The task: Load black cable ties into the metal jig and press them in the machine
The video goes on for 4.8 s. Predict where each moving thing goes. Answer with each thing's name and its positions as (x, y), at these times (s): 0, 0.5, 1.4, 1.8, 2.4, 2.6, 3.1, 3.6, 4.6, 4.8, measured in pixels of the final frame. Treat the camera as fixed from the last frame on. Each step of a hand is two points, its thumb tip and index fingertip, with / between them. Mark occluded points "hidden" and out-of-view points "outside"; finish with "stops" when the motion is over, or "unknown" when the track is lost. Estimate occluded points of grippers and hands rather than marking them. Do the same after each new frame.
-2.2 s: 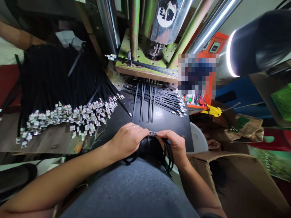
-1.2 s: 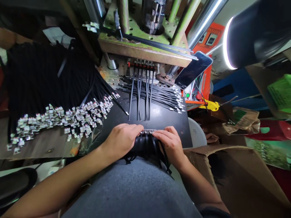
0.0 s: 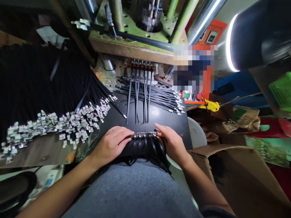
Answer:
slotted metal jig bar: (143, 134) (144, 135) (144, 135) (144, 135) (144, 135) (144, 135) (144, 135) (144, 134) (129, 117) (132, 122)
slotted metal jig bar: (141, 66) (141, 66) hidden hidden (144, 67) (152, 107) (154, 118) (155, 112) (149, 109) hidden
bunch of black cable ties: (140, 96) (140, 96) (136, 100) (137, 101) (139, 102) (148, 121) (142, 111) (136, 100) hidden hidden
bunch of black cable ties: (146, 149) (147, 149) (147, 145) (147, 145) (147, 145) (147, 145) (147, 145) (148, 144) (134, 141) (134, 145)
left hand: (129, 138)/(134, 135) (128, 138)/(132, 136) (132, 71)/(131, 63) unknown
right hand: (159, 136)/(154, 125) (160, 135)/(159, 137) unknown

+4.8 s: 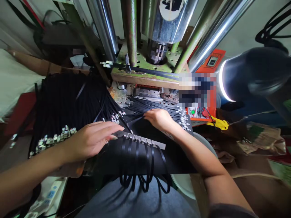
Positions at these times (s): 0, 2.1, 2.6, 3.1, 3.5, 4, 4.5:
slotted metal jig bar: (140, 139) (147, 91) stops
slotted metal jig bar: hidden (175, 138) (175, 138) (172, 139) (154, 150) (136, 156) (137, 156)
bunch of black cable ties: (141, 163) (145, 122) stops
left hand: (111, 136)/(124, 131) (105, 181)/(108, 181) unknown

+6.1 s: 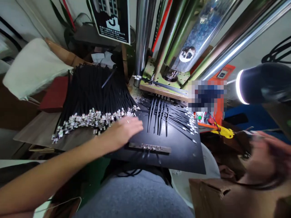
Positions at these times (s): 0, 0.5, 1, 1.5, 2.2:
bunch of black cable ties: (150, 160) (158, 164) (159, 165) (155, 162) (154, 160)
left hand: (135, 131)/(143, 132) (113, 156)/(127, 150) unknown

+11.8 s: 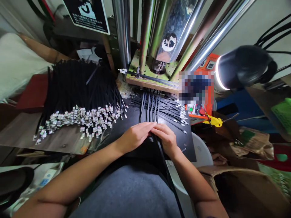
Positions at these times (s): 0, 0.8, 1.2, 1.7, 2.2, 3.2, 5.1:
slotted metal jig bar: hidden (145, 139) (148, 139) (151, 139) (149, 141) (149, 142) (145, 140)
bunch of black cable ties: (161, 154) (172, 154) (149, 156) (154, 160) (152, 159) stops
left hand: (150, 132)/(158, 125) (102, 108)/(104, 104) (144, 138)/(147, 137) (144, 143)/(149, 142) (140, 143)/(147, 140) (142, 145)/(145, 144) (131, 168)/(138, 169)
right hand: (154, 132)/(148, 129) (164, 140)/(158, 141) (162, 137)/(157, 138) (159, 143)/(153, 143) (161, 141)/(158, 142) (166, 144)/(163, 137) (163, 143)/(162, 146)

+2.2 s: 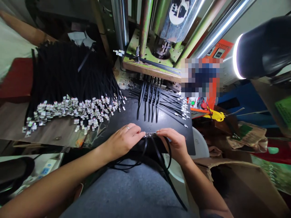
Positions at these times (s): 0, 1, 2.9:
left hand: (139, 137)/(146, 133) (140, 139)/(144, 138) (129, 161)/(136, 162)
right hand: (161, 135)/(157, 136) (165, 138)/(163, 131) (163, 137)/(161, 140)

